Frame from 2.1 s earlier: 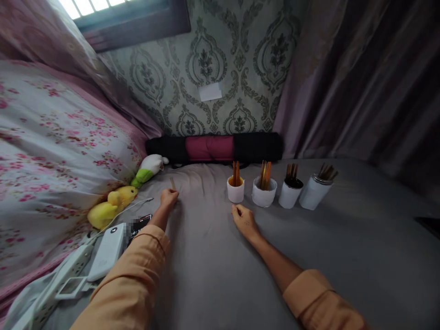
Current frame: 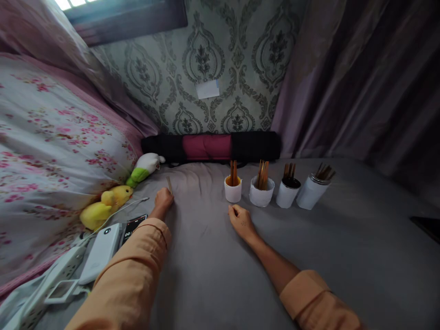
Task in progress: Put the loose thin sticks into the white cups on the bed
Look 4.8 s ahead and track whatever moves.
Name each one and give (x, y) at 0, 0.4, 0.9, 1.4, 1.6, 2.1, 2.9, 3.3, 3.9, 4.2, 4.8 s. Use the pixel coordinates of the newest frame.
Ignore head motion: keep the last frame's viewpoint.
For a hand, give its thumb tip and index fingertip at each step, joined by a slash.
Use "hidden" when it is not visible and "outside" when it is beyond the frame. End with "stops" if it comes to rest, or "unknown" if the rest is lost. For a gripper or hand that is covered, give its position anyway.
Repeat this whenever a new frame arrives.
thin copper-brown stick: hidden hidden hidden hidden hidden hidden (171, 187) (174, 188) (181, 190) (186, 193) (196, 197)
left hand: (170, 196)/(171, 195) (170, 196)/(171, 195) (171, 196)/(171, 195) (171, 196)/(171, 195) (171, 197)/(171, 196) (171, 197)/(171, 196) (174, 194)/(174, 193) (179, 194)/(179, 193) (187, 194)/(187, 193) (193, 198)/(192, 195) (206, 206)/(206, 204)

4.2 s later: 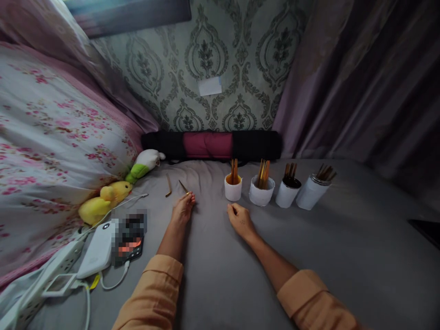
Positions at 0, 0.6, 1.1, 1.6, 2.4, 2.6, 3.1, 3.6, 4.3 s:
thin copper-brown stick: (186, 191) (196, 194) (207, 198) (214, 196) (227, 199) (227, 199) (229, 198) (229, 200) (230, 202)
left hand: (193, 195)/(192, 193) (205, 204)/(205, 201) (217, 213)/(217, 209) (217, 216)/(220, 212) (219, 220)/(225, 215) (219, 221)/(225, 215) (220, 221)/(225, 216) (221, 220)/(225, 217) (226, 220)/(225, 216)
right hand: (229, 205)/(228, 214) (229, 205)/(228, 214) (228, 205)/(227, 213) (229, 204)/(225, 207) stops

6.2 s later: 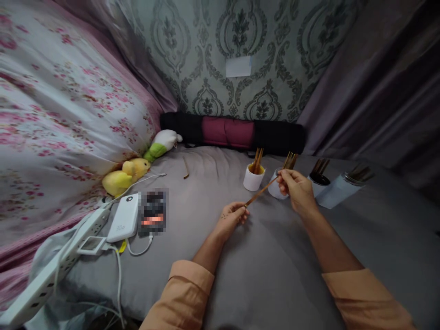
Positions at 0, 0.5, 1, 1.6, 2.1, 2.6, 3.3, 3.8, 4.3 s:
thin copper-brown stick: (262, 191) (265, 189) (285, 166) (279, 150) (262, 159) (258, 163) (257, 161) hidden hidden
left hand: (247, 208)/(246, 205) (244, 202)/(247, 204) (238, 201)/(241, 201) stops
right hand: (283, 171)/(279, 173) (289, 166)/(286, 171) (317, 140)/(313, 146) (296, 128)/(293, 132) (266, 141)/(263, 146) (259, 148)/(256, 152) (258, 147)/(255, 148) (258, 147)/(255, 144) (269, 147)/(265, 147)

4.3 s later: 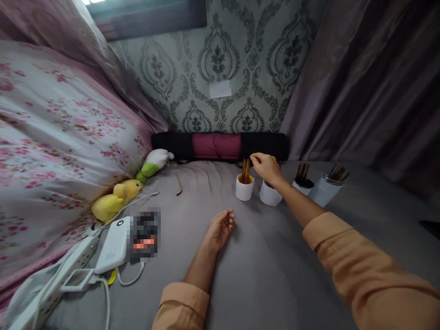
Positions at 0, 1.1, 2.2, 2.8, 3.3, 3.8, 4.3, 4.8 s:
left hand: (229, 212)/(232, 211) (228, 213)/(230, 212) (210, 197)/(208, 197) (186, 193)/(187, 191) (181, 192)/(180, 192) stops
right hand: (253, 158)/(249, 157) (244, 200)/(242, 209) (243, 205)/(241, 214) stops

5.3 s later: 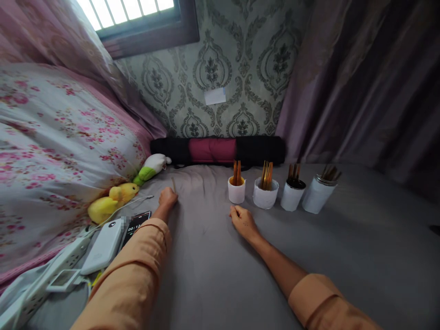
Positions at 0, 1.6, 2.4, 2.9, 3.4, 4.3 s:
thin golden stick: hidden (175, 187) (183, 187) (192, 190) (203, 197) (215, 191)
left hand: (175, 196)/(174, 195) (177, 192)/(177, 191) (189, 192)/(188, 190) (199, 196)/(199, 194) (212, 203)/(213, 202) (222, 216)/(226, 210)

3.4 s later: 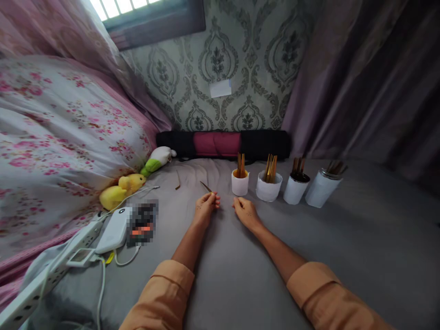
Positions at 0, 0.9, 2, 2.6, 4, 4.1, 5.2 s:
thin golden stick: (207, 188) (219, 182) (237, 190) (239, 191) (240, 200) (241, 199) (246, 195)
left hand: (216, 194)/(217, 194) (225, 206)/(229, 201) (230, 211)/(235, 210) (234, 212)/(235, 210) stops
right hand: (235, 198)/(233, 208) (235, 197)/(231, 200) (233, 197)/(232, 200) (235, 197)/(233, 198) (246, 189)/(242, 191) (249, 186)/(245, 188) (263, 175)/(261, 179)

